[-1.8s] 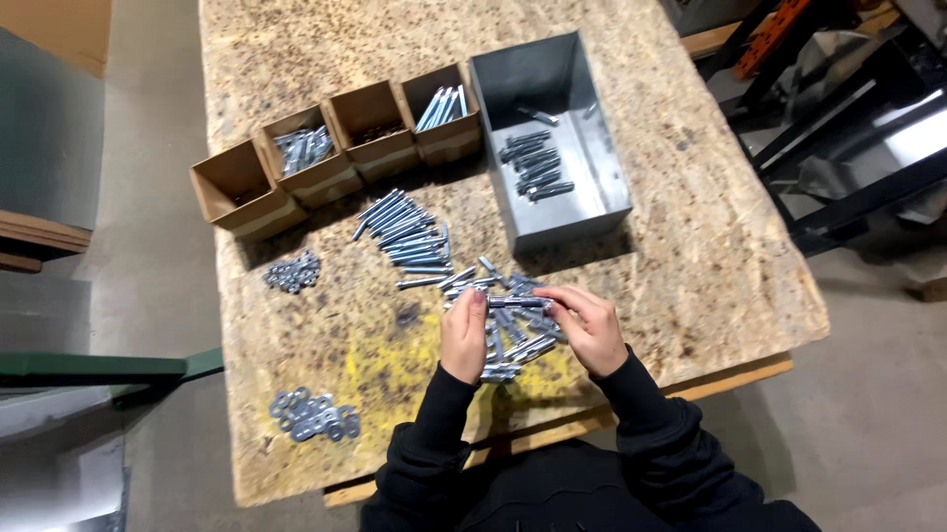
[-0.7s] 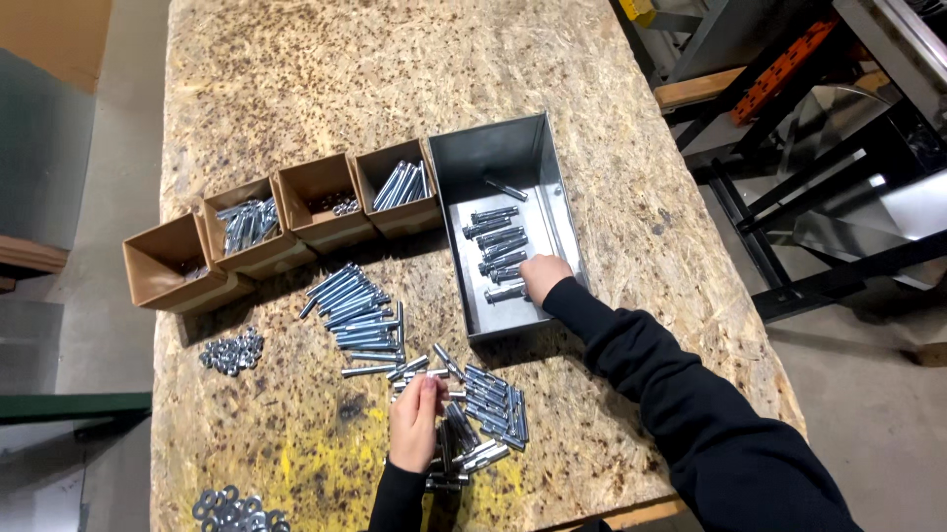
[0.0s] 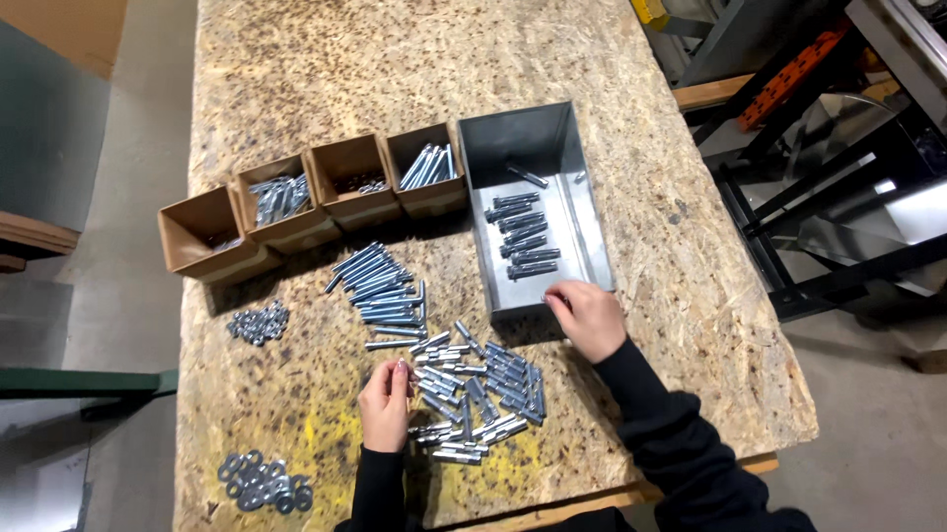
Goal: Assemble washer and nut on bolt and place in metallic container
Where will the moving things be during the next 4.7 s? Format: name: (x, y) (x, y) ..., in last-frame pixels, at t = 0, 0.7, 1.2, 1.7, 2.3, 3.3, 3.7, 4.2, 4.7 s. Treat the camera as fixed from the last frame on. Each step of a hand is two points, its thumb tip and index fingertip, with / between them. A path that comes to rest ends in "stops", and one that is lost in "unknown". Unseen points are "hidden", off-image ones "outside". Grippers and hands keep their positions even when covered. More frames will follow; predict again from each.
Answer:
steel threaded bolt: (391, 344) (385, 345) (370, 369) (352, 396) (432, 419) (431, 427) (426, 438) (409, 452) (404, 449)
steel anchor sleeve: hidden hidden hidden hidden hidden (374, 423) (372, 441) (403, 455) (401, 451)
left hand: (400, 367)/(411, 374) (308, 414)/(309, 405) (287, 423)/(294, 416) (269, 485)/(266, 470) (391, 455)/(387, 436) (347, 436)/(343, 420) (356, 447)/(352, 431) (382, 468)/(379, 447) (302, 492)/(292, 472)
right hand: (549, 297)/(550, 295) (392, 359)/(389, 347) (367, 343)/(366, 337) (365, 389)/(365, 378) (456, 426)/(455, 417) (458, 436)/(460, 422) (453, 445)/(452, 429) (433, 453)/(430, 435) (424, 448)/(418, 436)

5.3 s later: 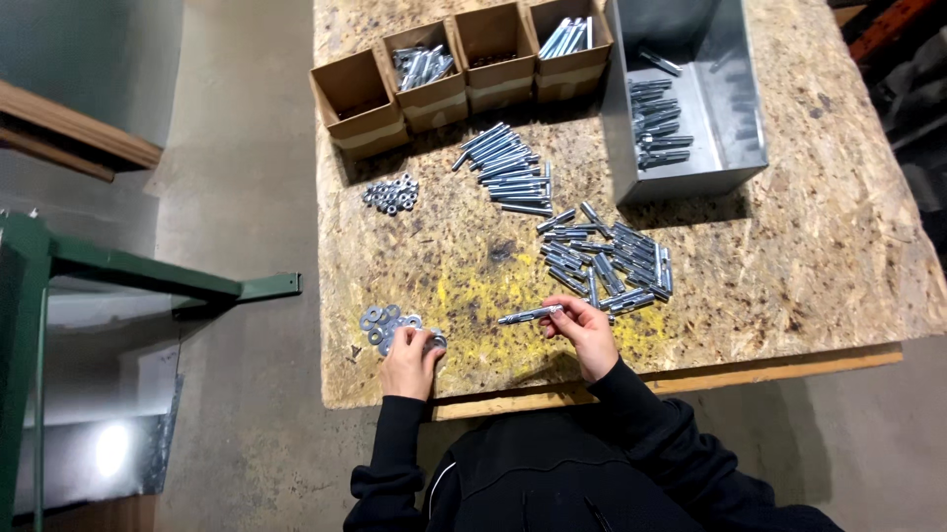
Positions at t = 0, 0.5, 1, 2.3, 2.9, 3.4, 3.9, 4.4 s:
steel threaded bolt: (531, 315) (558, 308) (577, 298) (621, 271) (610, 275) (599, 281) (578, 279) (556, 239)
steel anchor sleeve: (530, 315) (559, 307) (580, 296) (623, 270) (612, 273) (602, 280) (581, 279) (558, 237)
flat steel washer: (436, 343) (433, 324) (469, 300) (597, 278) (585, 281) (577, 287) (556, 283) (534, 246)
left hand: (443, 351)/(432, 337) (440, 334)/(426, 333) (468, 302)/(466, 291) (591, 287)/(592, 264) (600, 292)/(587, 267) (599, 293)/(593, 269) (429, 239)/(427, 231) (419, 199)/(410, 184)
right hand: (554, 310)/(546, 300) (580, 304)/(572, 292) (601, 290)/(590, 280) (643, 265)/(637, 253) (634, 268)/(627, 256) (620, 275)/(609, 268) (599, 276)/(589, 269) (576, 232)/(566, 226)

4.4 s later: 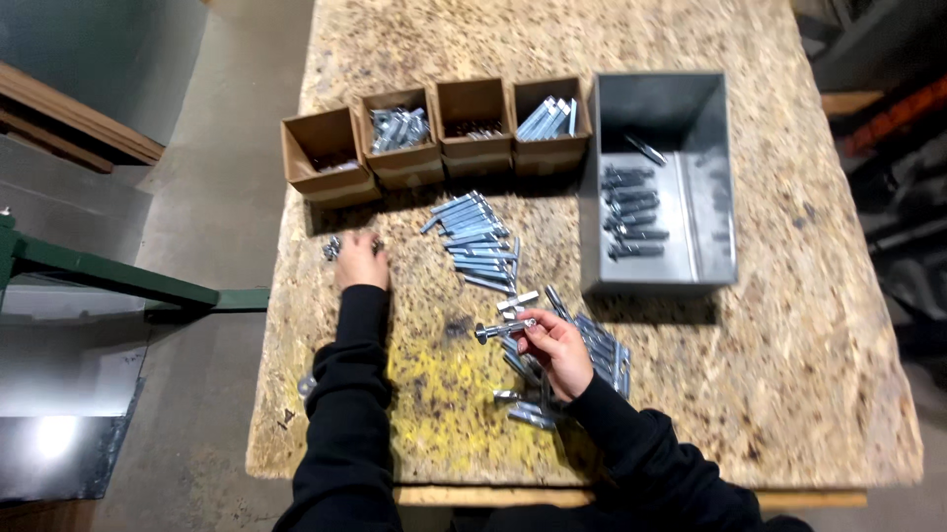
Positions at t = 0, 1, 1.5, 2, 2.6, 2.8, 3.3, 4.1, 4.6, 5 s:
steel threaded bolt: (506, 328) (466, 295) (521, 347) (557, 403) (549, 399) (546, 399) (540, 398) (536, 397) (541, 389) (545, 389)
steel anchor sleeve: (509, 327) (468, 294) (524, 347) (560, 401) (553, 399) (550, 397) (543, 399) (541, 396) (546, 389) (548, 387)
flat steel washer: (482, 332) (447, 300) (498, 345) (521, 393) (513, 391) (512, 390) (507, 390) (505, 390) (510, 380) (509, 380)
steel hex nut: hidden (378, 254) (465, 354) (511, 405) (508, 406) (509, 409) (501, 399) (499, 398) (506, 390) (504, 380)
left hand: (383, 255)/(375, 239) (393, 256)/(383, 256) (474, 361)/(467, 345) (519, 412)/(511, 393) (516, 413)/(511, 401) (512, 411)/(512, 408) (501, 406)/(493, 390) (494, 398)/(489, 389) (501, 399)/(512, 396) (503, 395)/(494, 362)
right hand: (527, 325)/(519, 315) (491, 292)/(482, 280) (547, 338)/(541, 324) (582, 388)/(580, 368) (576, 384)/(570, 368) (571, 385)/(565, 369) (569, 385)/(563, 370) (564, 384)/(557, 370) (567, 379)/(562, 364) (570, 377)/(564, 362)

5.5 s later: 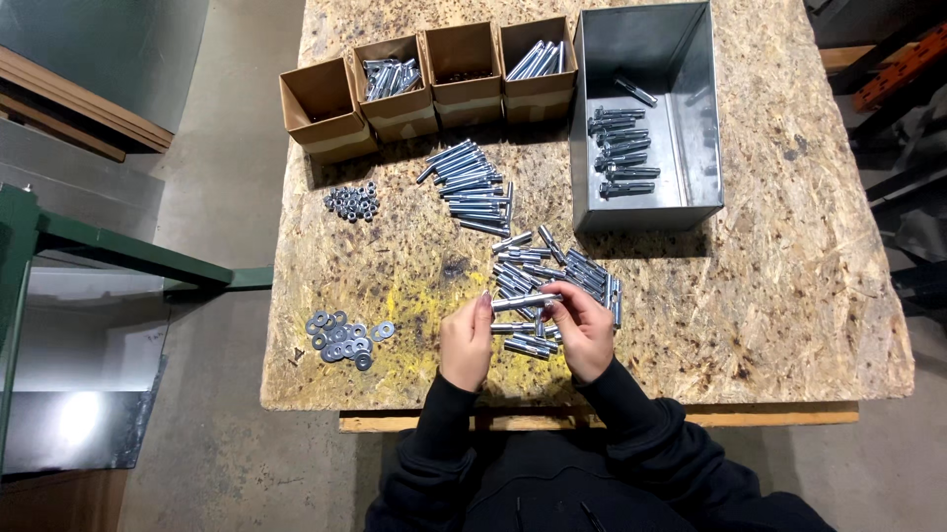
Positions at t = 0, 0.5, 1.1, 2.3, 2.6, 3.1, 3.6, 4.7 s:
steel threaded bolt: (524, 301) (531, 300) (591, 245) (607, 105) (608, 106) (612, 92) stops
steel anchor sleeve: (525, 301) (532, 300) (592, 247) (609, 108) (610, 108) (615, 93) stops
flat steel washer: (493, 306) (499, 305) hidden (588, 107) (589, 109) hidden hidden hidden
steel hex nut: (488, 306) (495, 304) hidden (585, 106) (586, 110) hidden hidden hidden
steel anchor sleeve: (512, 328) (512, 328) hidden hidden hidden hidden (506, 330) (441, 294)
left hand: (484, 302)/(492, 327) (491, 303)/(493, 321) (557, 245)/(554, 265) (550, 165)/(554, 181) (514, 180)/(517, 197) (437, 272)/(444, 280) (476, 346)/(476, 327) (442, 305)/(434, 297)
right hand: (550, 300)/(544, 289) (554, 296)/(548, 293) (617, 246)/(608, 230) (620, 107)/(618, 103) (623, 111)/(624, 100) (641, 164)/(635, 155) (528, 339)/(524, 331) (505, 206)/(505, 196)

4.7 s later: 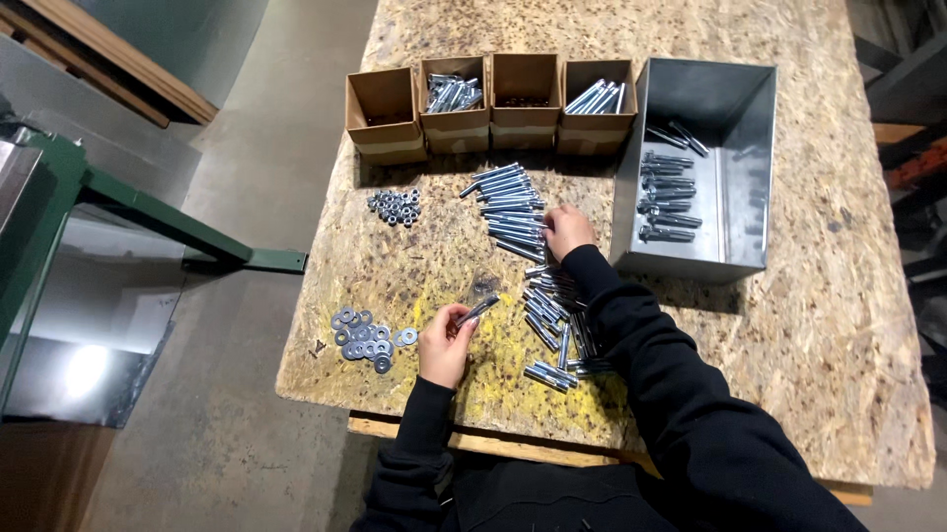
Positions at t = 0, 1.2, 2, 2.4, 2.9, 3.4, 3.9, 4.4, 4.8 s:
steel anchor sleeve: (476, 310) (537, 324) (557, 351) (545, 338) (545, 346) (558, 339) (547, 330) (536, 329) (515, 352)
steel threaded bolt: hidden (585, 322) (583, 349) (570, 336) (555, 347) (556, 339) (546, 329) (534, 328) (514, 352)
left hand: (475, 321)/(468, 312) (544, 331)/(542, 316) (573, 359)/(575, 347) (557, 343)/(551, 329) (560, 354)/(546, 332) (542, 343)/(542, 331) (533, 331)/(533, 318) (403, 333)/(395, 319) (417, 344)/(407, 331)
right hand: (544, 231)/(546, 221) (592, 335)/(583, 302) (573, 363)/(557, 312) (584, 345)/(574, 313) (574, 343)/(555, 329) (571, 340)/(565, 335) (566, 332)/(552, 323) (553, 332)/(542, 323) (532, 353)/(521, 346)

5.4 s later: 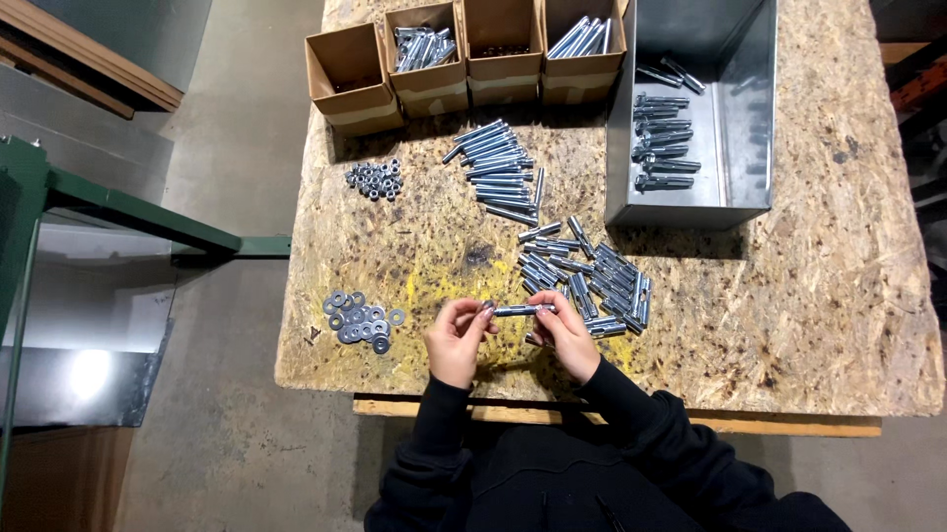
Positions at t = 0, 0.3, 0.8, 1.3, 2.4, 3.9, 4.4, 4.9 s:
steel anchor sleeve: (521, 310) (525, 306) (529, 298) (494, 245) (502, 218) (569, 316) stops
steel threaded bolt: (521, 310) (526, 306) (529, 298) (494, 245) (502, 218) (569, 316) (561, 315) (562, 312)
flat steel washer: (488, 307) (497, 307) (507, 297) (472, 247) (480, 219) (537, 316) stops
steel hex nut: hidden hidden hidden (392, 194) (453, 220) (536, 320) (535, 322) (528, 314)
left hand: (487, 313)/(481, 308) (496, 315)/(494, 302) (433, 273)/(435, 269) (401, 202)/(395, 190) (454, 225)/(454, 211) (540, 329)/(538, 310) (536, 324)/(536, 318) (531, 325)/(539, 310)
right hand: (541, 313)/(531, 304) (545, 310)/(536, 301) (547, 304)/(538, 293) (512, 248)/(504, 239) (520, 221)/(512, 211) (594, 318)/(581, 306) (580, 321)/(568, 307) (587, 318)/(576, 305)

